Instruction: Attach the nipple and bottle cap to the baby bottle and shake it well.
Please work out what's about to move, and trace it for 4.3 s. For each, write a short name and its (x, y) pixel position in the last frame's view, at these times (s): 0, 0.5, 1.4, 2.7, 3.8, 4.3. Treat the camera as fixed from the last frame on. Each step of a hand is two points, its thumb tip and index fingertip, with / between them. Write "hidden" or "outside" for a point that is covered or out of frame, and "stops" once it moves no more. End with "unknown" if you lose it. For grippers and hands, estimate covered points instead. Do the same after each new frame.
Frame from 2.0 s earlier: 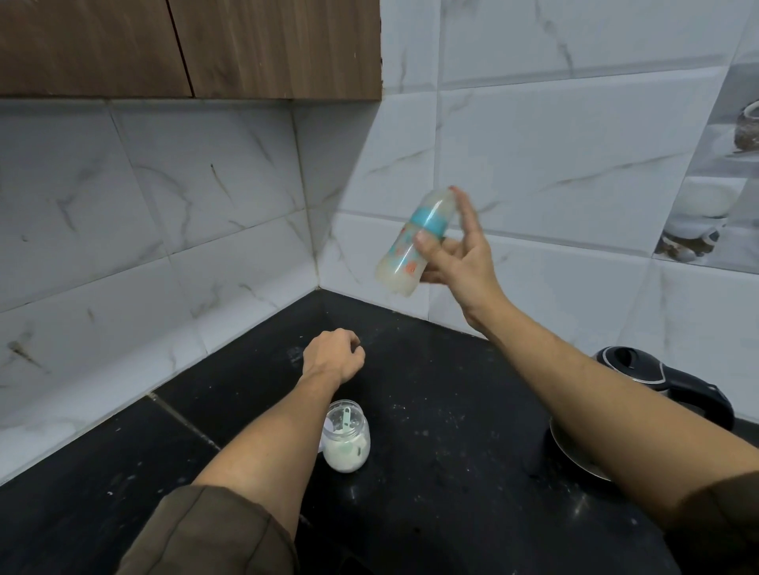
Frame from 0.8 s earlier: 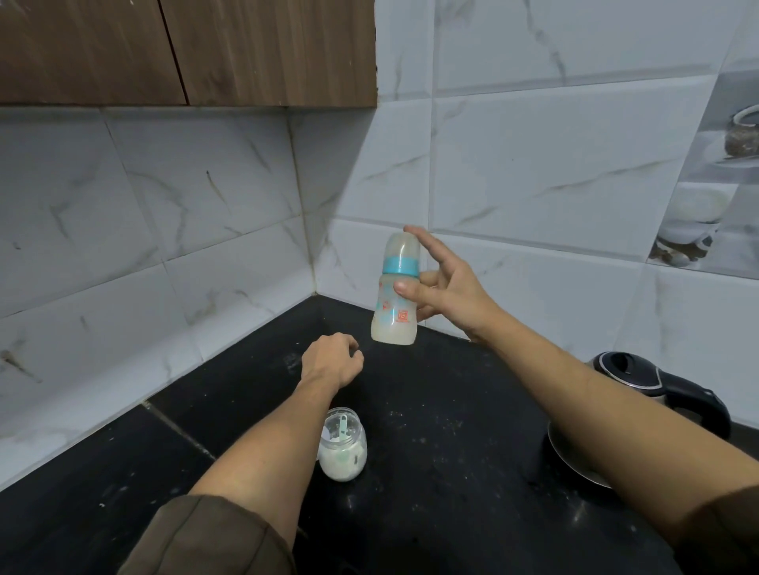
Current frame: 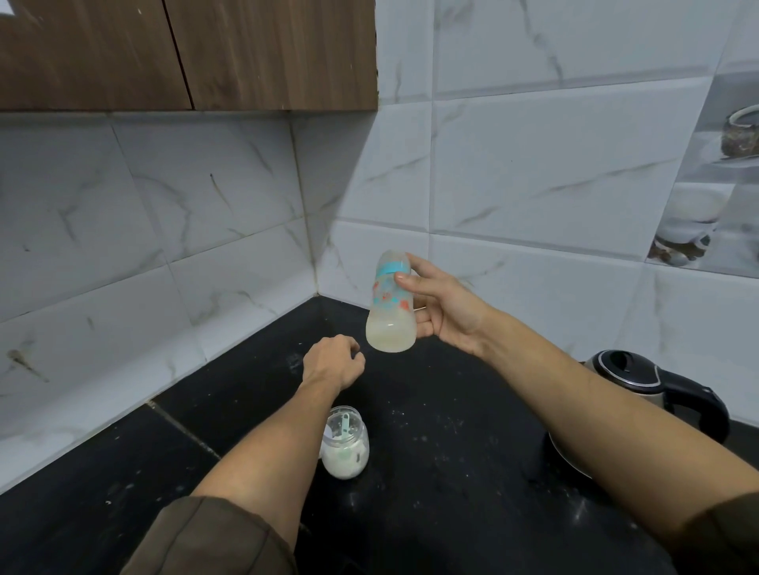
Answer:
baby bottle with blue collar: (391, 303) (397, 291) (376, 316) (436, 250) (386, 299) (386, 288)
right hand: (393, 278)/(389, 266) (405, 265)/(411, 247) (378, 309)/(388, 247) (435, 240)/(456, 229) (395, 278)/(398, 251) (396, 264)/(409, 237)

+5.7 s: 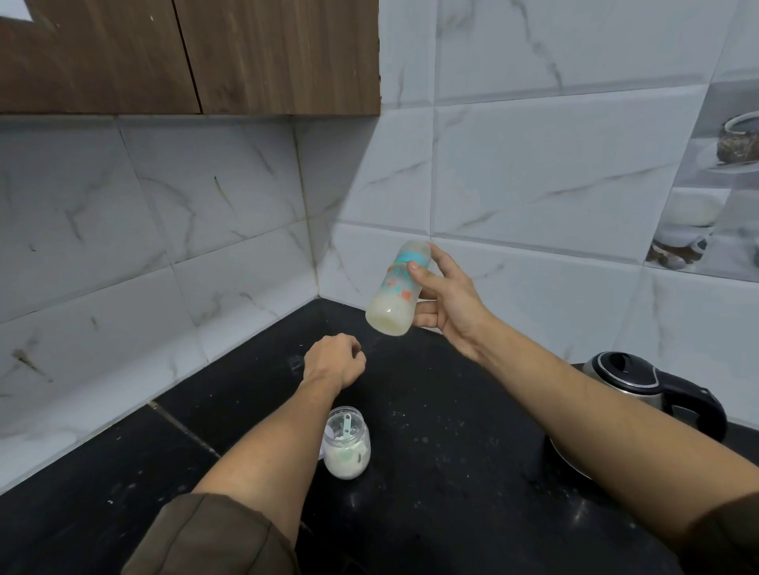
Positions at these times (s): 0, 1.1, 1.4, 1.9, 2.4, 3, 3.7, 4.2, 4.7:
baby bottle with blue collar: (398, 288) (421, 266) (400, 288) (414, 272) (419, 277) (399, 306) (428, 249) (429, 244) (430, 253)
right hand: (414, 261)/(424, 246) (431, 249)/(433, 246) (415, 261)/(420, 249) (424, 252)/(427, 249) (424, 261)/(423, 258) (406, 280)/(401, 266) (432, 236)/(461, 219) (428, 237)/(462, 214) (441, 237)/(470, 226)

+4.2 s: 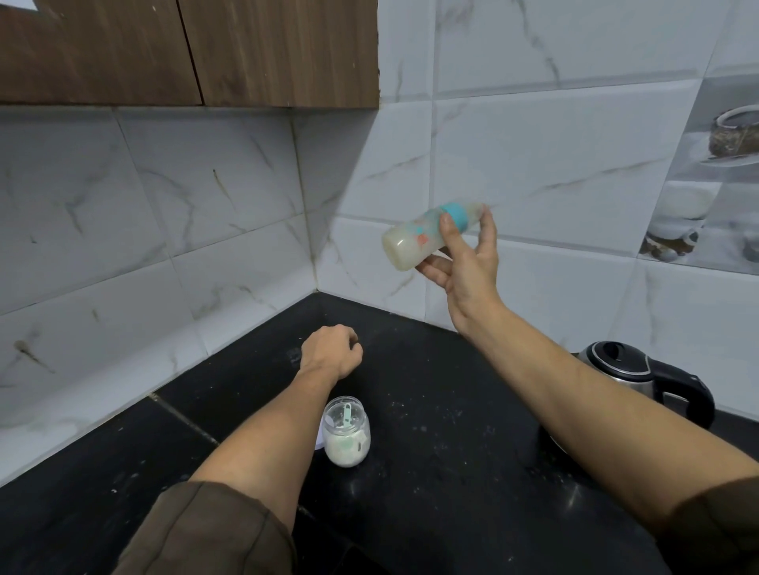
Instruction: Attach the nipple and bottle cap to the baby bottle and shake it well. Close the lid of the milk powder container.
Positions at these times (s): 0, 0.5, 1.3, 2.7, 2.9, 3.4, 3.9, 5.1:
baby bottle with blue collar: (429, 235) (430, 244) (437, 241) (419, 301) (429, 328) (457, 387) (469, 416) hidden
left hand: (356, 343)/(354, 337) (354, 343)/(353, 338) (355, 342)/(354, 337) (363, 345)/(361, 338) (387, 350)/(388, 333) (437, 385)/(446, 374) (439, 407)/(459, 400) (295, 348)/(299, 339)
right hand: (428, 227)/(461, 205) (441, 228)/(469, 218) (445, 227)/(476, 220) (416, 293)/(448, 255) (419, 326)/(440, 299) (446, 392)/(463, 369) (462, 426)/(477, 400) (330, 368)/(327, 355)

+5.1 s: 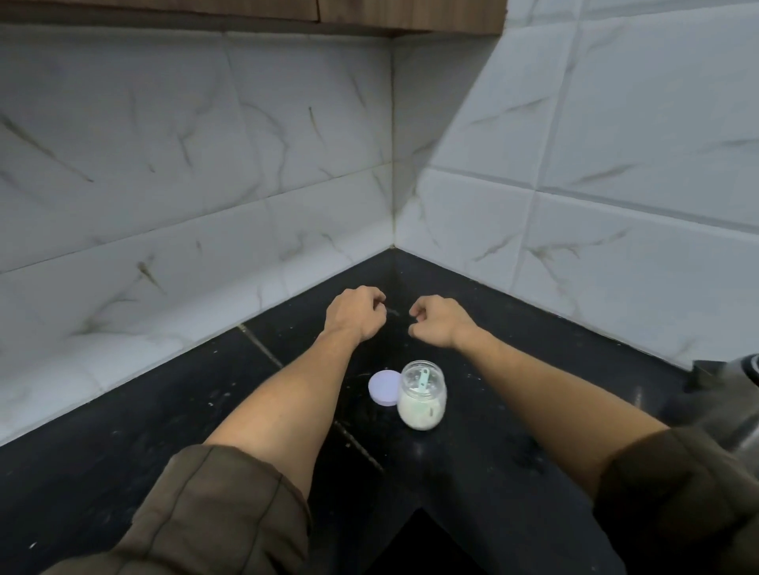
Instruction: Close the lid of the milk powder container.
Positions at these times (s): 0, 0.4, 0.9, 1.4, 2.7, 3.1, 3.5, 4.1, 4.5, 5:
round lavender jar lid: (385, 388) (385, 388) (380, 387) (365, 348) (419, 374) stops
left hand: (379, 304)/(383, 296) (351, 320)/(353, 312) (345, 327)/(347, 320) (345, 330)/(348, 323) (430, 416)/(408, 380) (432, 411)/(407, 383) (431, 412)/(407, 384) (432, 412)/(406, 379) (432, 412)/(407, 383) (432, 414)/(408, 387)
right hand: (413, 331)/(411, 316) (378, 367)/(377, 349) (378, 404)/(382, 373) (362, 367)/(365, 332) (413, 394)/(420, 364) (408, 391)/(424, 358) (410, 395)/(427, 371) (416, 373)/(429, 365) (404, 379)/(425, 347) (410, 392)/(421, 373)

